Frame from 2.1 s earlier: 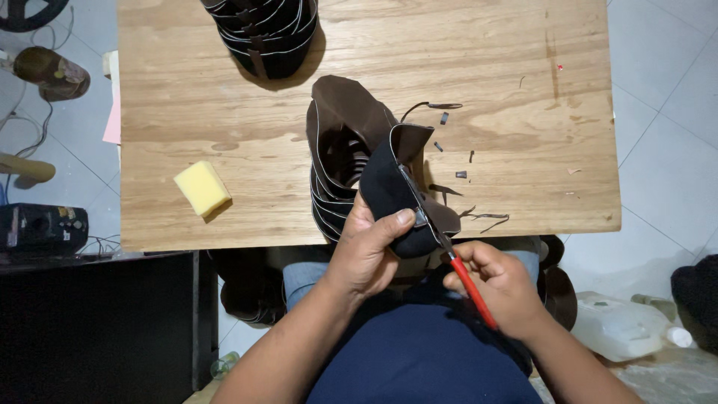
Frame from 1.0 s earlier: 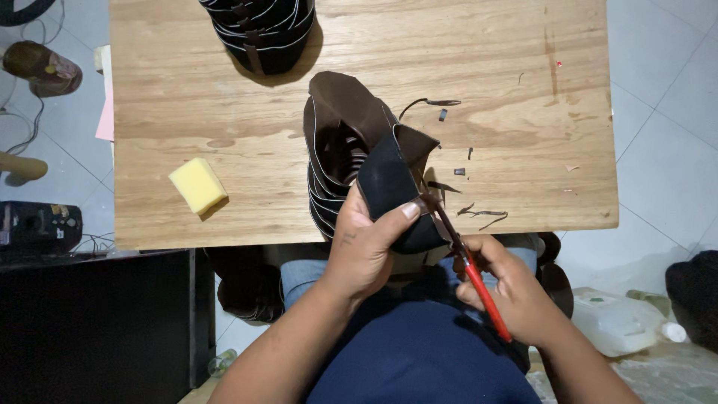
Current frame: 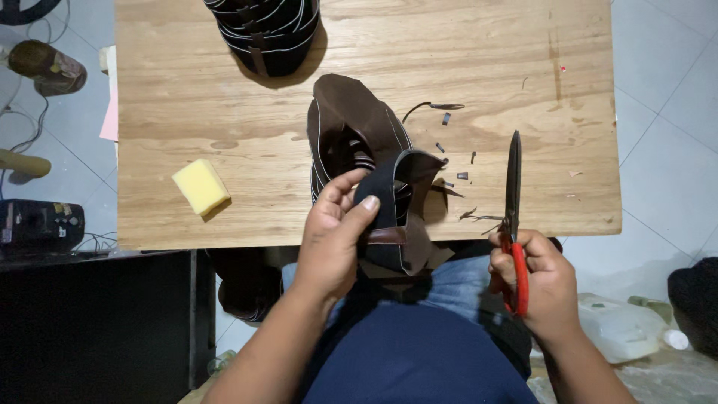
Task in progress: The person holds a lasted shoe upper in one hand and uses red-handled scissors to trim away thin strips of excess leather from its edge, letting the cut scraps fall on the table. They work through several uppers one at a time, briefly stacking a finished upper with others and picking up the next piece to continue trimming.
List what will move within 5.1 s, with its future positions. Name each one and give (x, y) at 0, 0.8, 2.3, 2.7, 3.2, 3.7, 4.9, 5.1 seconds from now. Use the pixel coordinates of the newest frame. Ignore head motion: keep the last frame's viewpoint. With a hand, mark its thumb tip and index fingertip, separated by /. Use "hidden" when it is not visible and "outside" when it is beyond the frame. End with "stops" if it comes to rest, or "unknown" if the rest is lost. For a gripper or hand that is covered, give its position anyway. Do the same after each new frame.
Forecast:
red-handled scissors: (513, 229) (487, 228) (455, 242) (449, 247) (449, 249) (447, 250) (531, 196) (543, 207)
black shoe upper with brown lining: (396, 211) (373, 19) stops
black shoe upper with brown lining: (355, 126) (363, 138) (378, 171) (380, 171) (382, 171) (381, 172) (423, 203) (430, 186)
left hand: (374, 196)/(369, 169) (330, 140)/(320, 128) (401, 218)/(392, 162) (401, 201)/(389, 168) (399, 202)/(386, 166) (400, 205)/(390, 170) (415, 224)/(427, 189) (438, 228)/(444, 200)
right hand: (496, 256)/(494, 242) (462, 259)/(476, 234) (455, 284)/(448, 251) (448, 283)/(445, 262) (451, 278)/(435, 265) (443, 283)/(438, 266) (481, 250)/(500, 213) (476, 231)/(511, 200)

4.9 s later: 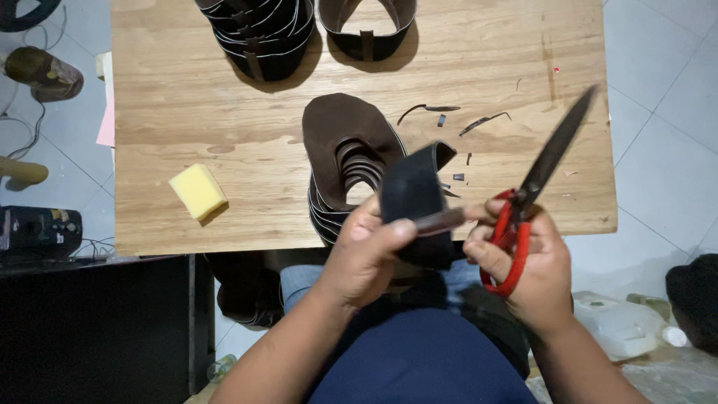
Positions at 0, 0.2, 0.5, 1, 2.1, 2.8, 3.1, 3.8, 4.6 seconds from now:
red-handled scissors: (526, 196) (539, 207) (449, 252) (457, 258) (477, 238) (485, 243) (522, 198) (357, 36) (391, 175)
black shoe upper with brown lining: (420, 204) (426, 188) (411, 186) (403, 200) (409, 201) (411, 202) (451, 171) outside (363, 4)
left hand: (411, 226)/(423, 191) (435, 230)/(440, 202) (427, 216)/(424, 191) (411, 213)/(405, 188) (407, 214)/(406, 174) (409, 213)/(411, 174) (446, 244)/(435, 191) (352, 247)/(349, 232) (357, 236)/(344, 217)
right hand: (478, 251)/(496, 213) (472, 232)/(507, 201) (446, 268)/(459, 235) (452, 289)/(455, 269) (466, 266)/(466, 247) (470, 277)/(474, 253) (483, 231)/(514, 207) (365, 45)/(369, 7) (415, 192)/(412, 162)

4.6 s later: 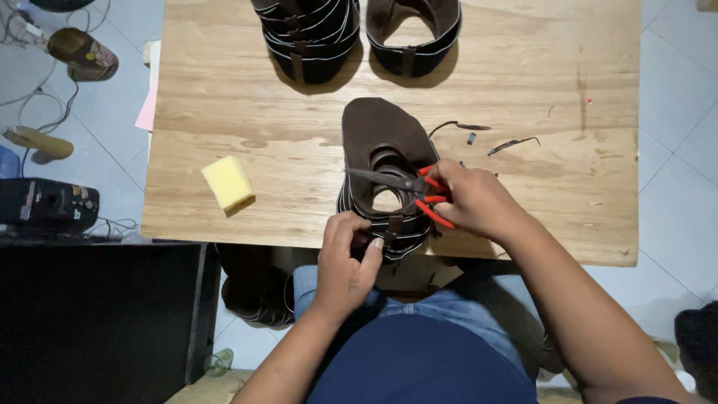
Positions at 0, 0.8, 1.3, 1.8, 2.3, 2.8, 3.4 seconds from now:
red-handled scissors: (414, 186) (491, 141) (420, 191) (456, 176) (467, 251) (456, 256) (453, 269)
black shoe upper with brown lining: (387, 160) (413, 126) (423, 152) (415, 158) (401, 186) (401, 178) (405, 190)
left hand: (376, 241)/(366, 222) (381, 205)/(350, 169) (382, 179)/(377, 178) (404, 223)/(386, 183) (409, 215)/(399, 159) (416, 208)/(401, 163) (393, 222)/(392, 172)
right hand: (436, 205)/(436, 175) (455, 163)/(473, 150) (430, 209)/(444, 187) (435, 194)/(462, 172) (463, 280)/(452, 251) (461, 289)/(450, 269) (458, 301)/(444, 287)

